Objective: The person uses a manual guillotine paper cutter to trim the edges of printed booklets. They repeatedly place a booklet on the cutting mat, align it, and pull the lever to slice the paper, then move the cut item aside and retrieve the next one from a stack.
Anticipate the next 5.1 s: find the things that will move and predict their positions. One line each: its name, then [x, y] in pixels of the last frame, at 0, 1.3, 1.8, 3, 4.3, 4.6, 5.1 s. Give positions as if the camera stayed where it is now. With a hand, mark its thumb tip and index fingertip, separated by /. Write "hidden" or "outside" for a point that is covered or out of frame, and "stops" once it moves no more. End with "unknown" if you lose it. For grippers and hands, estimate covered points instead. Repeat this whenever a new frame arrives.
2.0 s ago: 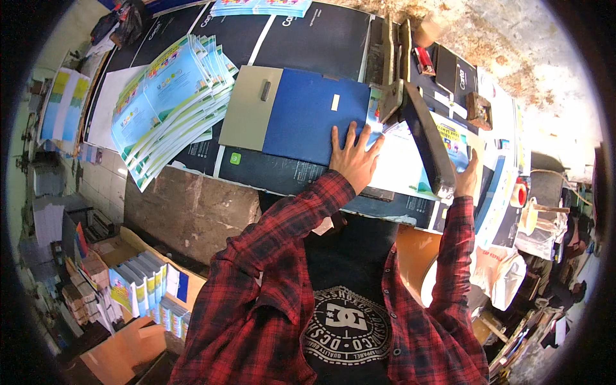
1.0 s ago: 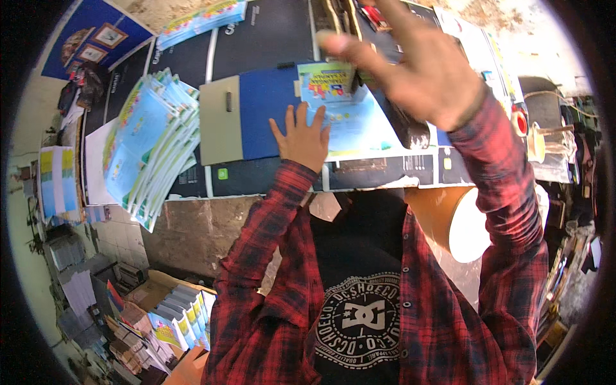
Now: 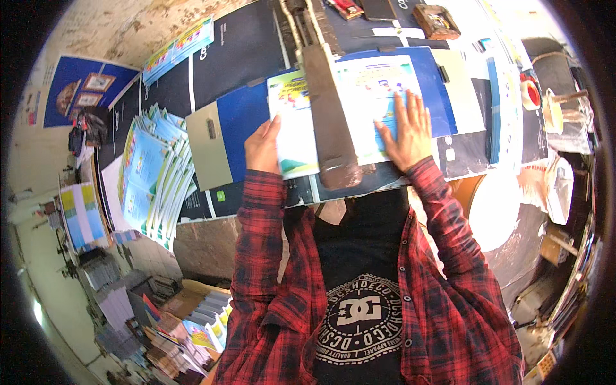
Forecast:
dark metal lever handle: [330, 120] [330, 120] [323, 96] [391, 83] [343, 93] [332, 99] [338, 107]
blue printed booklet: [352, 114] [317, 116] [322, 114] [296, 124] [288, 125] [284, 124] [193, 183]
left hand: [280, 119]/[281, 118] [321, 136]/[301, 108] [327, 131]/[306, 106] [305, 132]/[276, 91] [316, 126]/[302, 96] [320, 162]/[309, 122] [163, 224]/[166, 212]
right hand: [378, 124]/[399, 91] [351, 121]/[359, 90] [298, 141]/[334, 70] [359, 120]/[366, 95] [343, 136]/[346, 87] [336, 130]/[334, 76] [482, 98]/[455, 90]

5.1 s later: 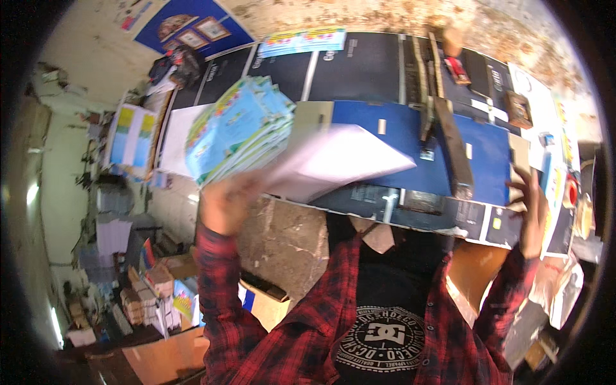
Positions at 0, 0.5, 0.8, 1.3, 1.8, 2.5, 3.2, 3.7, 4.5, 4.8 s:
blue printed booklet: [332, 161] [174, 89] [216, 141] stops
blue printed booklet: hidden hidden [549, 190] [536, 197] [537, 199] [509, 193] [466, 195] [461, 286] [419, 286] [419, 286]
white inner pages: hidden hidden hidden hidden hidden hidden hidden [481, 206] [466, 205] [465, 206]
left hand: [244, 187]/[254, 178] [148, 125]/[146, 120] [219, 154]/[212, 141] [190, 192]/[183, 182] [262, 222]/[261, 199] [455, 252]/[465, 194] [412, 188]/[415, 192] [405, 288]/[419, 287] [367, 305]/[377, 303] [368, 304]/[379, 302]
right hand: [532, 176]/[514, 168] [521, 227]/[512, 221] [533, 208]/[535, 210] [535, 199]/[544, 217] [536, 195]/[547, 211] [531, 208]/[536, 212] [470, 173]/[476, 169] [495, 248]/[503, 227] [468, 227]/[485, 194] [468, 229]/[486, 191]

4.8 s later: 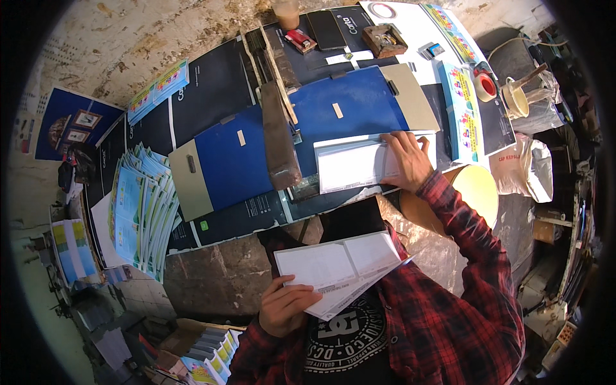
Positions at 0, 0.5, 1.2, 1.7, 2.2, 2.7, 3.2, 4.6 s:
blue printed booklet: [339, 270] [338, 273] [338, 271] [330, 294] [328, 251] [315, 213] [310, 172] [342, 129]
white inner pages: [371, 161] [379, 154] [384, 173] [339, 247] hidden hidden hidden hidden
left hand: [309, 302]/[316, 298] [311, 302]/[319, 297] [311, 300]/[317, 295] [310, 293]/[309, 292] [265, 254]/[264, 246] [260, 256]/[245, 237] [252, 205]/[247, 192] [264, 147]/[268, 150]
right hand: [386, 181]/[385, 135] [403, 179]/[400, 169] [398, 185]/[397, 174] [382, 244]/[367, 242] [421, 185]/[378, 225] [376, 217]/[370, 192] [354, 152]/[357, 139] [334, 121]/[347, 98]

